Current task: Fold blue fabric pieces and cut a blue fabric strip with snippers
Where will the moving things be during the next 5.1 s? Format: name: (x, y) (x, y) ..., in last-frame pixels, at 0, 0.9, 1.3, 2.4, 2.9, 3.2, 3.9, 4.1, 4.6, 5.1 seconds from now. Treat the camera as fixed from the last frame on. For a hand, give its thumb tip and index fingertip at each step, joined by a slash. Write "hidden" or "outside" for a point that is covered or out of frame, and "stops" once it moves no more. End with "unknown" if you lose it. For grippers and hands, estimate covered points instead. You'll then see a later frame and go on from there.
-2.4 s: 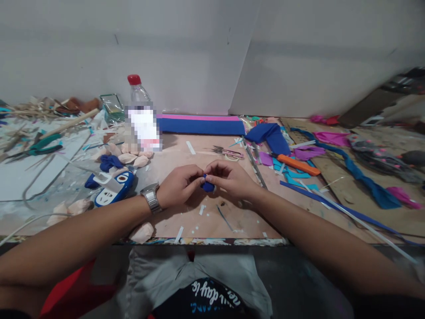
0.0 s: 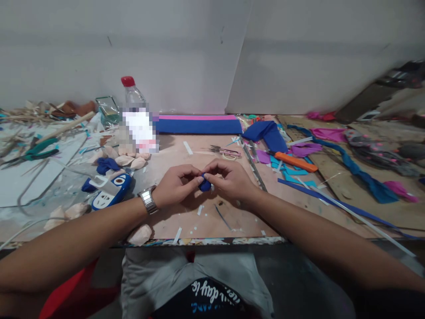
small blue fabric-wrapped bud: (205, 183) (203, 183) (200, 179) (197, 177) (198, 175) (196, 175) (195, 173) (194, 174) (192, 173) (194, 170)
left hand: (205, 178)/(205, 180) (202, 179)/(201, 180) (204, 175)/(202, 178) (204, 176)/(206, 177) (209, 188)/(205, 170) (208, 183)/(201, 174) (205, 176)/(199, 169) (206, 177)/(201, 171) (204, 177)/(199, 170) (205, 175)/(197, 164)

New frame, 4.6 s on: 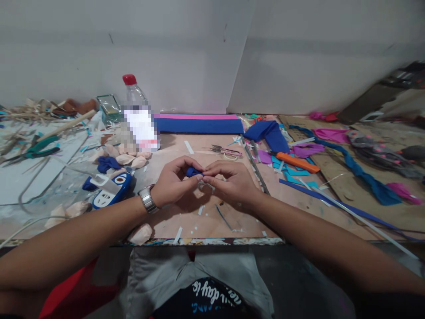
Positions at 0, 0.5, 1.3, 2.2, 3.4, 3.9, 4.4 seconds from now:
small blue fabric-wrapped bud: (193, 173) (195, 170) (198, 169) (202, 170) (208, 170) (206, 169) (195, 154)
left hand: (205, 177)/(200, 170) (206, 175)/(199, 164) (206, 177)/(199, 163) (210, 179)/(204, 159) (203, 177)/(199, 164) (204, 175)/(198, 167) (204, 187)/(205, 183)
right hand: (202, 178)/(202, 177) (204, 177)/(205, 177) (203, 178)/(211, 170) (201, 182)/(214, 171) (201, 177)/(203, 169) (201, 175)/(204, 172) (193, 160)/(198, 160)

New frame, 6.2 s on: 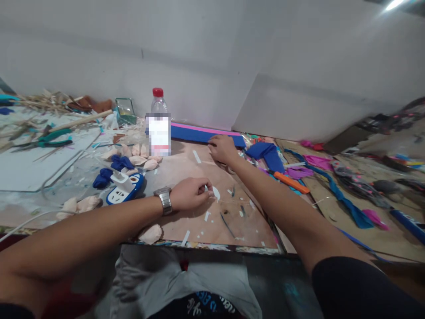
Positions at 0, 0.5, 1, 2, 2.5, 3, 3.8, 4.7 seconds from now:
long blue fabric strip: (205, 137) (205, 137) (205, 137) (202, 126) (234, 164) (215, 190) (218, 197) (217, 203)
left hand: (212, 195)/(211, 195) (210, 190)/(210, 191) (210, 192)/(208, 192) (213, 194)/(211, 196) (207, 174)/(206, 164) (209, 181)/(203, 163) (219, 188)/(217, 172) (219, 198)/(219, 179)
right hand: (208, 146)/(208, 145) (150, 247)/(146, 245) (141, 163)/(113, 159) (214, 133)/(212, 126) (239, 141)/(235, 132) (220, 175)/(216, 166) (212, 184)/(211, 184) (212, 184)/(215, 190)

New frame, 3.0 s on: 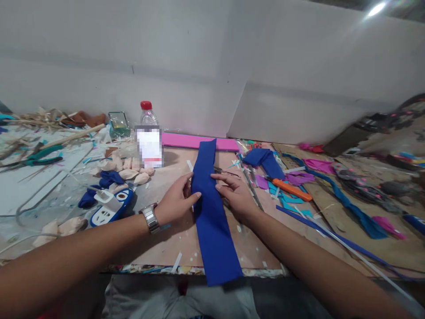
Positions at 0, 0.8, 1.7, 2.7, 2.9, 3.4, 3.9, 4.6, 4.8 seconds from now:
long blue fabric strip: (209, 202) (212, 211) (211, 218) (208, 217) (205, 213) (207, 207) (212, 204) (225, 199) (224, 204)
left hand: (201, 192)/(196, 173) (211, 201)/(211, 182) (212, 212)/(213, 190) (204, 205)/(212, 185) (199, 203)/(208, 179) (194, 198)/(198, 177) (192, 192)/(195, 172) (202, 192)/(200, 173) (199, 188)/(198, 176)
right hand: (213, 185)/(210, 176) (204, 196)/(204, 197) (203, 196)/(209, 202) (211, 193)/(216, 199) (212, 191)/(217, 197) (221, 181)/(225, 189) (231, 170)/(233, 179) (243, 167)/(244, 174) (242, 168)/(244, 177)

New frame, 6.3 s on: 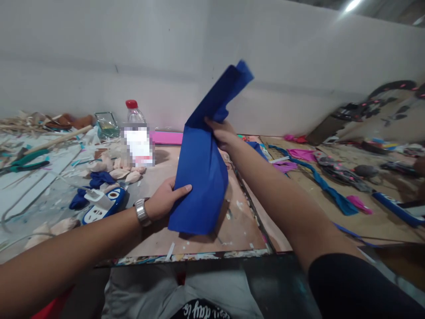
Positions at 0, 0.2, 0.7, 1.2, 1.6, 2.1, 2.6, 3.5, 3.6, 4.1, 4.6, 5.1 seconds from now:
long blue fabric strip: (201, 158) (198, 167) (197, 174) (198, 182) (191, 179) (188, 180) (186, 180) (186, 176) (183, 172) (182, 169) (181, 167) (181, 165)
pink-handled snippers: hidden hidden hidden hidden (217, 166) (224, 164) (213, 184) (222, 180) (219, 184) (214, 217) stops
left hand: (194, 186)/(195, 184) (188, 177)/(187, 171) (185, 176)/(184, 167) (191, 187)/(183, 165) (184, 183)/(179, 164) (180, 183)/(173, 159) (185, 182)/(178, 164) (185, 179)/(176, 161) (182, 175)/(175, 161) (185, 178)/(172, 159) (186, 178)/(171, 157) (183, 176)/(173, 158)
right hand: (205, 119)/(204, 117) (201, 140)/(201, 137) (209, 142)/(211, 142) unknown

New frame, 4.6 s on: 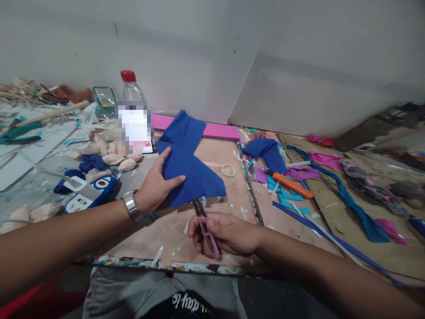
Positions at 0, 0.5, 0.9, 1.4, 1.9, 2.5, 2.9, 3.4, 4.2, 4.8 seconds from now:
left hand: (185, 174)/(172, 147) (183, 171)/(174, 149) (183, 173)/(175, 149) (184, 175)/(177, 151) (187, 179)/(185, 159) (187, 180)/(182, 156) stops
right hand: (206, 221)/(193, 235) (207, 215)/(202, 233) (209, 216)/(205, 237) (206, 214)/(203, 235) (204, 211)/(203, 229) (202, 214)/(204, 230) (202, 213)/(205, 229) (201, 214)/(203, 230) (200, 212)/(205, 230) (202, 209)/(205, 228)

